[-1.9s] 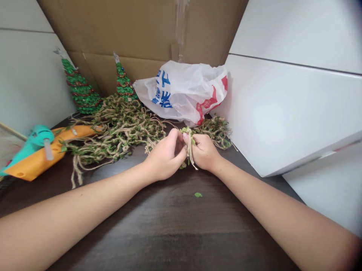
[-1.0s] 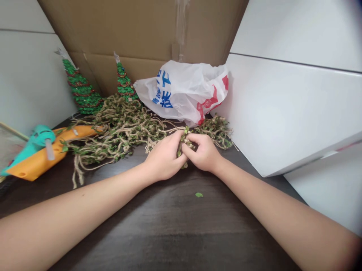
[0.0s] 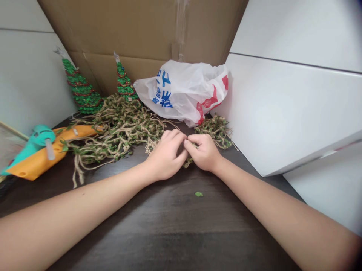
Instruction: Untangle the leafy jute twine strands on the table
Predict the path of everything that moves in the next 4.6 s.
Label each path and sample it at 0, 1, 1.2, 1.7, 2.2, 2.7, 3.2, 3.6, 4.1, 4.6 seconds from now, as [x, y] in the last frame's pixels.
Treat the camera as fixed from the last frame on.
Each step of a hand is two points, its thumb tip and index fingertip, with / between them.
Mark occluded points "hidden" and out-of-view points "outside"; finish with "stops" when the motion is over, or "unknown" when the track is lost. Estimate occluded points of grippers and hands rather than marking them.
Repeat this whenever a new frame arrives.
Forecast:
leafy jute twine bunch: [186, 149] [190, 158] [190, 159] [190, 160] [190, 160] [189, 160] [190, 155] [191, 145] [189, 152] [189, 156]
left hand: [187, 149]/[187, 147] [191, 151]/[186, 156] [190, 152]/[185, 157] [190, 154]/[184, 159] [191, 154]/[184, 158] [189, 149]/[185, 156] [190, 145]/[185, 154] [187, 146]/[198, 137] [187, 144]/[187, 143] [188, 144]/[188, 141]
right hand: [185, 142]/[197, 151] [185, 139]/[192, 149] [184, 139]/[192, 149] [185, 141]/[190, 150] [185, 141]/[191, 149] [184, 137]/[193, 149] [187, 131]/[193, 146] [189, 130]/[190, 144] [187, 131]/[192, 144] [187, 133]/[188, 145]

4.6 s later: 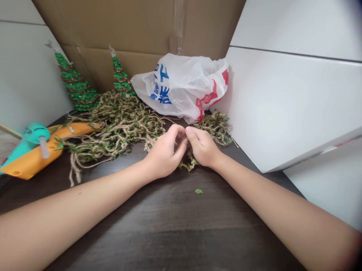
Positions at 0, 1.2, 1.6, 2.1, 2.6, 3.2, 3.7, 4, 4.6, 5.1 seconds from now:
leafy jute twine bunch: [188, 153] [187, 147] [188, 146] [186, 143] stops
left hand: [187, 141]/[188, 137] [181, 139]/[186, 134] [185, 143]/[182, 147] [189, 142]/[185, 151] [190, 142]/[186, 149] [190, 142]/[189, 146] [189, 140]/[189, 146] [187, 138]/[188, 143] [186, 135]/[182, 147] [187, 139]/[180, 148]
right hand: [186, 129]/[187, 142] [188, 127]/[191, 138] [191, 127]/[193, 138] [188, 130]/[185, 136] [185, 134]/[187, 141] [183, 140]/[184, 143] [184, 142]/[187, 142] [181, 143]/[184, 139] [186, 140]/[188, 144] [187, 141]/[190, 145]

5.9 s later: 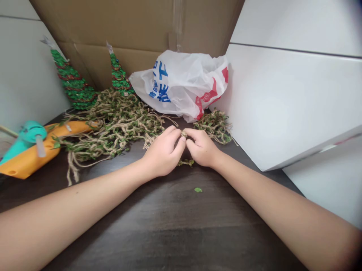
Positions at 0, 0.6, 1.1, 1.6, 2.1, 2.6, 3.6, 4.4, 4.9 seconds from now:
leafy jute twine bunch: [185, 139] [184, 140] [186, 141] [186, 140] [187, 137] [185, 141] [187, 143] [189, 137] [184, 131]
left hand: [185, 138]/[179, 148] [183, 136]/[180, 142] [189, 141]/[182, 148] [190, 139]/[187, 149] [190, 140]/[189, 143] [190, 144]/[186, 148] [188, 147]/[186, 149] [190, 141]/[192, 138] [185, 138]/[188, 130]
right hand: [185, 140]/[190, 144] [182, 138]/[194, 148] [187, 130]/[188, 134] [188, 126]/[187, 129] [186, 128]/[186, 136] [186, 134]/[181, 137] [186, 137]/[182, 140] [186, 139]/[183, 141] [185, 131]/[185, 140]

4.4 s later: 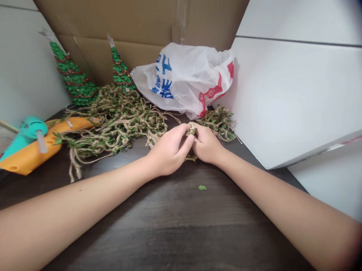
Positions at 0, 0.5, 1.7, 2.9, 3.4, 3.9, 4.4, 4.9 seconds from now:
leafy jute twine bunch: [192, 134] [188, 127] [189, 131] [186, 131] [186, 134] [182, 129] [182, 129] [186, 132]
left hand: [194, 137]/[196, 135] [188, 135]/[192, 127] [186, 136]/[184, 136] [182, 131]/[185, 123] [183, 132]/[185, 123] [176, 130]/[184, 121] [177, 127]/[183, 121] [189, 132]/[186, 141]
right hand: [190, 136]/[187, 138] [189, 127]/[189, 137] [195, 123]/[195, 129] [187, 127]/[182, 126] [185, 128]/[182, 128] [186, 127]/[183, 124] [185, 129]/[181, 126] [188, 126]/[185, 127]

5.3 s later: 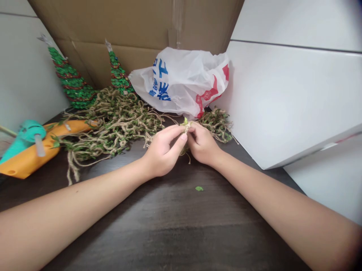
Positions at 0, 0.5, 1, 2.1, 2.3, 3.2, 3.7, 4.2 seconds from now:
leafy jute twine bunch: [186, 129] [180, 128] [180, 128] [184, 135] [185, 137] [181, 135] [181, 139] [185, 139]
left hand: [188, 135]/[195, 133] [181, 129]/[187, 125] [178, 127]/[177, 138] [183, 137]/[175, 148] [183, 141]/[177, 150] [172, 135]/[182, 127] [176, 133]/[183, 128] [186, 133]/[182, 147]
right hand: [183, 131]/[183, 137] [183, 132]/[175, 126] [183, 135]/[179, 138] [188, 127]/[192, 138] [187, 127]/[192, 135] [181, 131]/[183, 135] [179, 133]/[177, 137] [185, 127]/[183, 131]

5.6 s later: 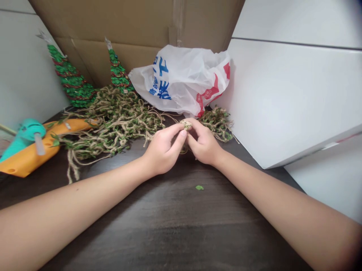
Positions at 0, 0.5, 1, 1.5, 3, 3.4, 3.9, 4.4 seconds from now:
leafy jute twine bunch: [186, 130] [184, 130] [186, 135] [187, 137] [186, 140] [185, 140] [188, 136] [186, 143]
left hand: [188, 133]/[193, 133] [185, 131]/[185, 138] [187, 133]/[183, 142] [187, 135]/[184, 140] [179, 131]/[183, 130] [178, 132]/[184, 128] [182, 136]/[183, 144] [184, 139]/[184, 146]
right hand: [182, 134]/[180, 131] [185, 133]/[186, 137] [185, 134]/[179, 137] [188, 135]/[192, 143] [180, 136]/[181, 142] [184, 134]/[181, 136] [185, 130]/[184, 129] [185, 129]/[185, 135]

